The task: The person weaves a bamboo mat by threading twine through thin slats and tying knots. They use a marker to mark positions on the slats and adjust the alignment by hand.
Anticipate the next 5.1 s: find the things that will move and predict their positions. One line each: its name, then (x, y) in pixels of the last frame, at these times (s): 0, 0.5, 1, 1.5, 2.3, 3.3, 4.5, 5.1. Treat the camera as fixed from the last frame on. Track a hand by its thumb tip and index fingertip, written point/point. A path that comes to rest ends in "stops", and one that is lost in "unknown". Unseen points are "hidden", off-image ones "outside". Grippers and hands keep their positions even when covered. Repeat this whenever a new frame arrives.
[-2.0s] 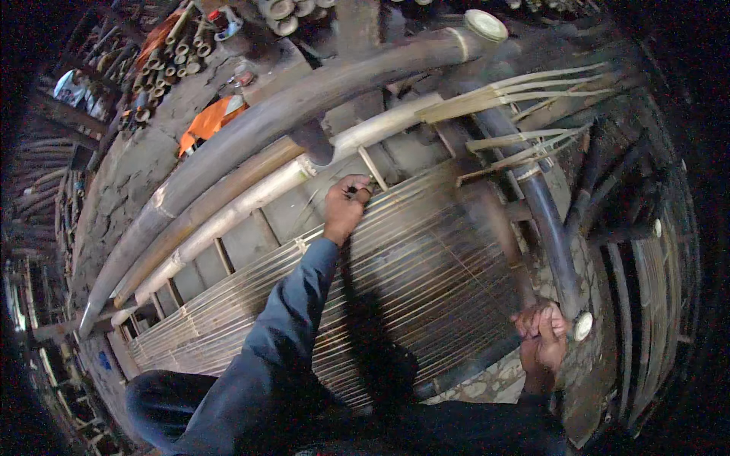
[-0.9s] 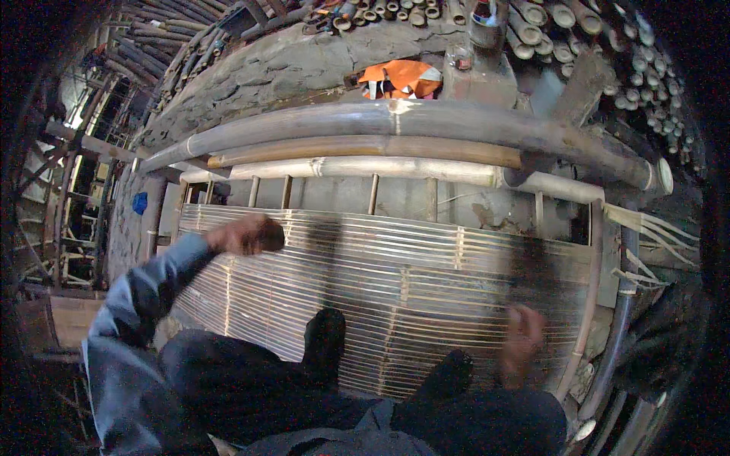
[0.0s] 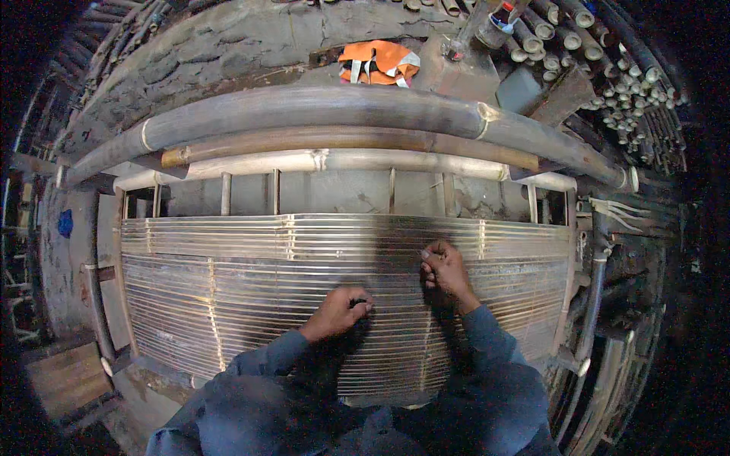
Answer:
thin tan binding twine: (416, 260) (456, 302) (448, 323) (485, 263) (524, 275) (390, 211) (438, 276) (407, 276)
left hand: (367, 305)/(370, 302) (421, 274)/(427, 252) (421, 299)/(414, 292) (385, 216)/(375, 212) (388, 214)/(373, 213) (377, 213)/(380, 211) (374, 236)/(375, 221) (276, 251)/(273, 252)
right hand: (422, 253)/(422, 251) (477, 320)/(469, 321) (474, 347)/(465, 345) (545, 279)/(535, 280) (570, 297)/(562, 301) (399, 215)/(399, 211) (517, 342)/(508, 355) (441, 292)/(442, 279)

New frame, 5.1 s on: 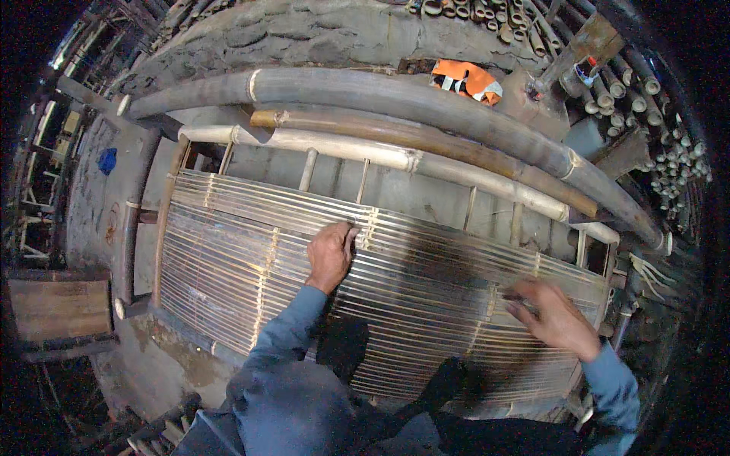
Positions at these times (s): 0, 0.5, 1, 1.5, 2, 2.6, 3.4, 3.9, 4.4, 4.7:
thin tan binding twine: (485, 287) (388, 251) (414, 285) (455, 283) (526, 250) (450, 289) (382, 227) (384, 225) (380, 215) (385, 217)
left hand: (356, 234)/(351, 235) (377, 283)/(375, 277) (405, 283)/(395, 280) (394, 271)/(390, 252) (350, 205)/(346, 194) (363, 197)/(355, 194) (364, 202)/(354, 195) (365, 202)/(354, 194) (360, 199)/(351, 194) (370, 201)/(363, 196)
right hand: (512, 308)/(513, 297) (403, 247)/(395, 248) (428, 292)/(421, 292) (468, 286)/(465, 290) (534, 250)/(531, 257) (471, 313)/(474, 302) (384, 224)/(387, 227) (383, 233)/(390, 225) (386, 221)/(384, 211) (391, 224)/(389, 215)

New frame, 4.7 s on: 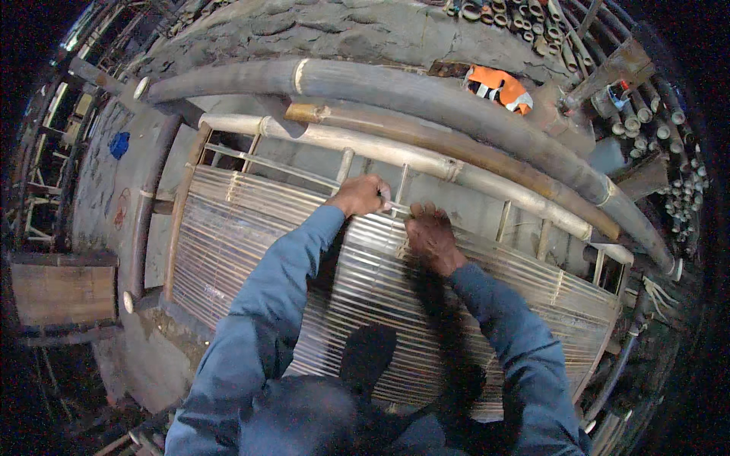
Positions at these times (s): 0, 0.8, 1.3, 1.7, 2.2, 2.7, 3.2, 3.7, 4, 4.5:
thin tan binding twine: (407, 222) (391, 212) (382, 218) (403, 221) (405, 217) (422, 221) (565, 296) (485, 302) (419, 279) (412, 270)
left hand: (392, 205)/(384, 200) (383, 211)/(380, 203) (361, 217)/(359, 216) (395, 225)/(394, 219) (391, 216)/(390, 215) (385, 208)/(386, 209) (374, 203)/(375, 204) stops
right hand: (413, 230)/(411, 221) (394, 210)/(402, 209) (398, 219)/(397, 218) (417, 211)/(418, 211) (417, 225)/(422, 207) (454, 227)/(456, 228) (590, 309)/(590, 309) (558, 371)/(562, 368) (443, 345)/(450, 332) (438, 331)/(440, 323)

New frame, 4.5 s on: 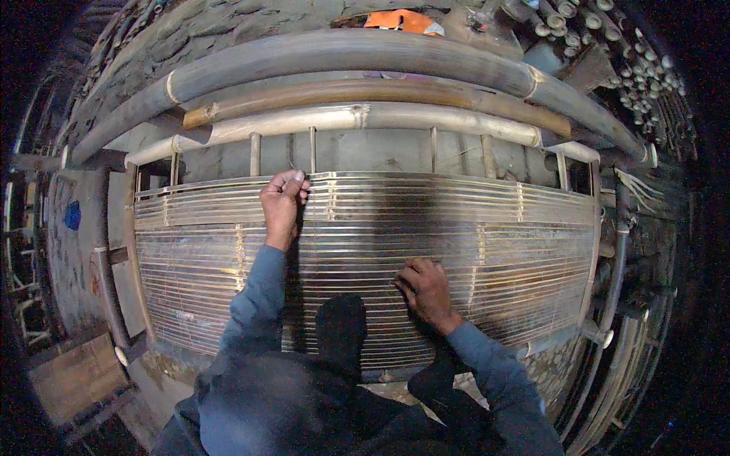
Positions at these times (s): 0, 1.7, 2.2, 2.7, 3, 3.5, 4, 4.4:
thin tan binding twine: (356, 230) (309, 187) (308, 182) (320, 189) (321, 199) (328, 204) (315, 195) (313, 190)
right hand: (404, 284)/(402, 275) (310, 191)/(304, 174) (313, 179)/(314, 177) (323, 181)/(324, 179) (327, 204)/(325, 200) (331, 209)/(332, 209) (322, 194)/(322, 194) (316, 183)/(319, 187)

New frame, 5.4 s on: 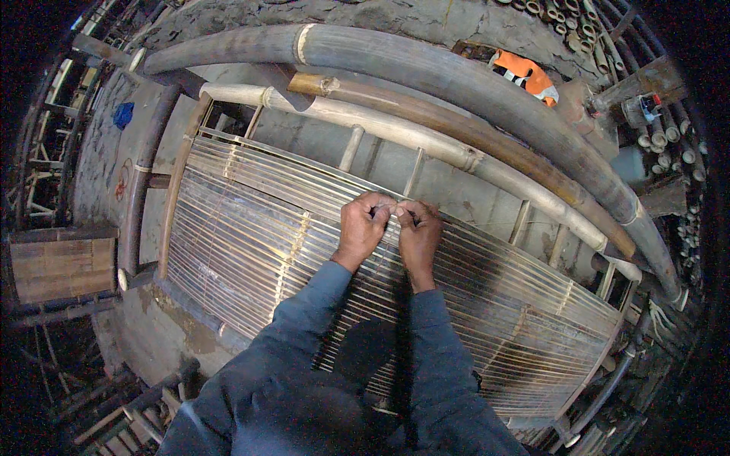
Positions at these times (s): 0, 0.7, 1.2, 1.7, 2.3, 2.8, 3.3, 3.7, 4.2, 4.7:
thin tan binding twine: (396, 209) (395, 211) (395, 210) (399, 214) (403, 233) (398, 231) (395, 211) (400, 207) (393, 199) (393, 205)
left hand: (389, 206)/(390, 203) (388, 211)/(389, 206) (390, 212)/(392, 209) (370, 211)/(374, 211) (383, 233)/(385, 235) (398, 222)/(399, 229) (390, 215)/(388, 211) (393, 202)/(394, 199) stops
right hand: (401, 211)/(403, 208) (403, 212)/(404, 211) (403, 213)/(402, 210) (424, 229)/(425, 217) (424, 237)/(425, 232) (404, 234)/(405, 230) (407, 219)/(403, 213) (407, 203)/(404, 204) (397, 200)/(396, 200) (398, 202)/(393, 203)

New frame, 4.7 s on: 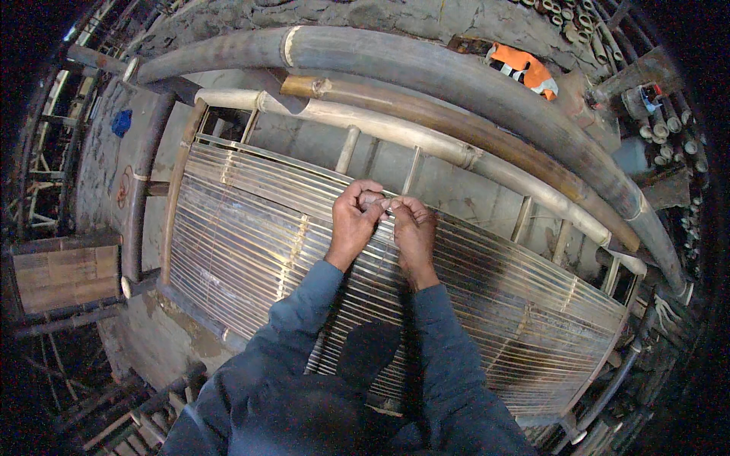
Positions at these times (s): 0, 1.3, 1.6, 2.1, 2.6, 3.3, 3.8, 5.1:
thin tan binding twine: (389, 205) (397, 214) (405, 230) (404, 212) (395, 213) (407, 217) (406, 207) (397, 208)
left hand: (385, 199)/(386, 195) (382, 207)/(382, 206) (394, 225)/(398, 221) (388, 196)/(392, 200) (390, 204)/(395, 206) (398, 208)/(399, 203) (397, 207)/(398, 203) (388, 209)/(389, 206)
right hand: (394, 202)/(389, 203) (415, 224)/(413, 218) (418, 240)/(412, 240) (414, 221)/(416, 197) (399, 219)/(400, 219) (414, 223)/(413, 222) (409, 208)/(410, 204) (404, 213)/(402, 213)

